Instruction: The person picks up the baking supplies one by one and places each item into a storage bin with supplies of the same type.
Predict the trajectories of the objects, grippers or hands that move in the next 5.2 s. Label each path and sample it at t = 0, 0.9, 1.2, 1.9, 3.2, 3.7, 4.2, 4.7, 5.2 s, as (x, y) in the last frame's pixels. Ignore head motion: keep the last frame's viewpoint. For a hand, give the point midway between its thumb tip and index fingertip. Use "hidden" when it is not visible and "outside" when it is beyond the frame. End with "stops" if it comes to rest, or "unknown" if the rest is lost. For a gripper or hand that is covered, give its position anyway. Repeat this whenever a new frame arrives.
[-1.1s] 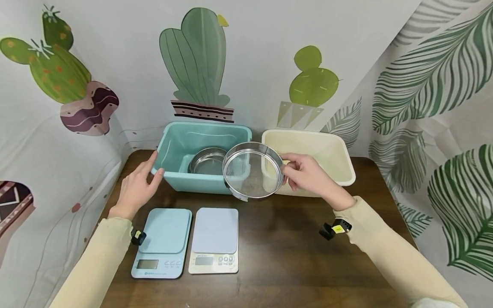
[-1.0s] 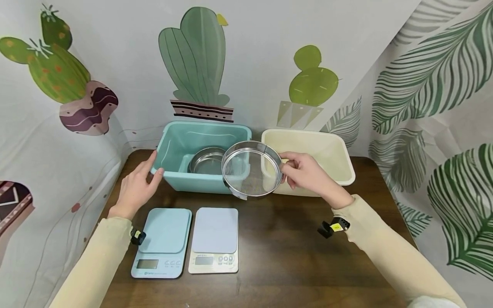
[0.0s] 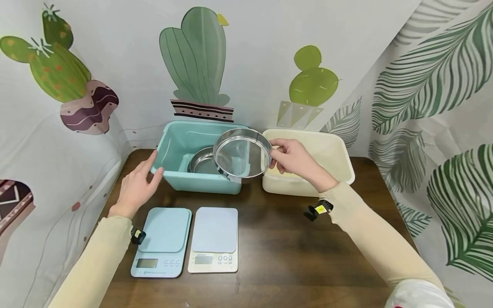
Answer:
round metal mesh sieve: (242, 154) (233, 143) (228, 137) (221, 131) (204, 127) (204, 133) (205, 140) (205, 145) (207, 151)
right hand: (269, 150) (260, 138) (255, 133) (245, 126) (225, 121) (224, 128) (224, 132) (223, 137) (222, 142)

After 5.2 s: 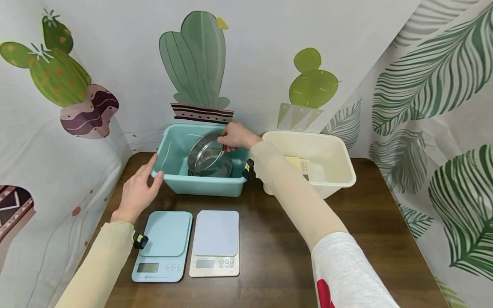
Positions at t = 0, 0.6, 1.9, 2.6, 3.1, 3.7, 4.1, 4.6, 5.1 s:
right hand: (223, 144) (219, 150) (220, 155) (225, 144) (225, 142) (233, 146) (242, 149) (259, 156) (279, 163)

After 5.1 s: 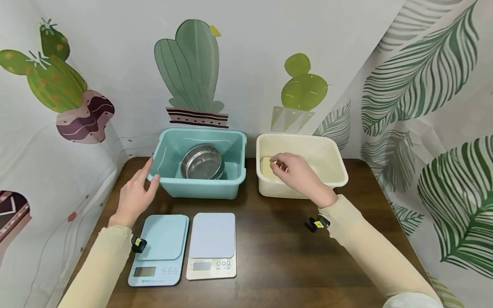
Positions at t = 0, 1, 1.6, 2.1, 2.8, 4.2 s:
left hand: (153, 167) (154, 167) (154, 168) (154, 168) (151, 168) (140, 240)
right hand: (272, 164) (309, 171) (327, 169) (348, 164) stops

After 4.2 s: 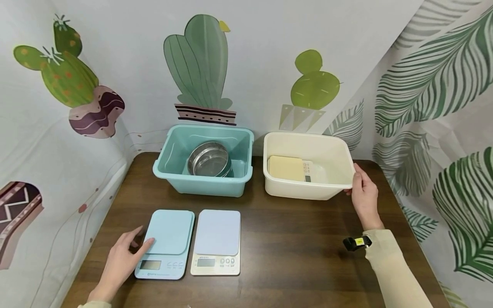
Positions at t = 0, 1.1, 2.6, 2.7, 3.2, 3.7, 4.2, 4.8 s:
left hand: (147, 234) (152, 243) (152, 229) (152, 230) (154, 224) (157, 219) (153, 216) (162, 207)

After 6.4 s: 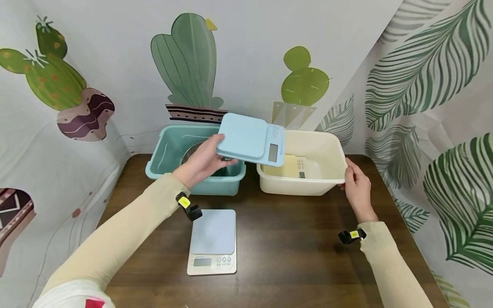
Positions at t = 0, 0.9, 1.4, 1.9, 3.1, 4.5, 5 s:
light blue digital kitchen scale: (251, 139) (274, 140) (290, 148) (298, 150) (294, 162) (296, 165) (298, 166)
left hand: (228, 134) (251, 140) (272, 145) (279, 149) (280, 149) (278, 161) (281, 167)

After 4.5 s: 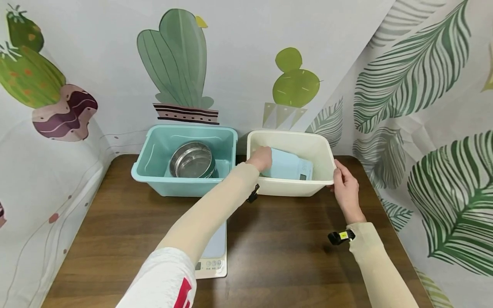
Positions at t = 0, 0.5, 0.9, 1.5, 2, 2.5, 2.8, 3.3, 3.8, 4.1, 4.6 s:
left hand: (269, 162) (272, 168) (273, 170) (267, 169) (271, 164) (257, 172) (244, 189) (218, 211) (194, 218) (194, 222) (200, 222)

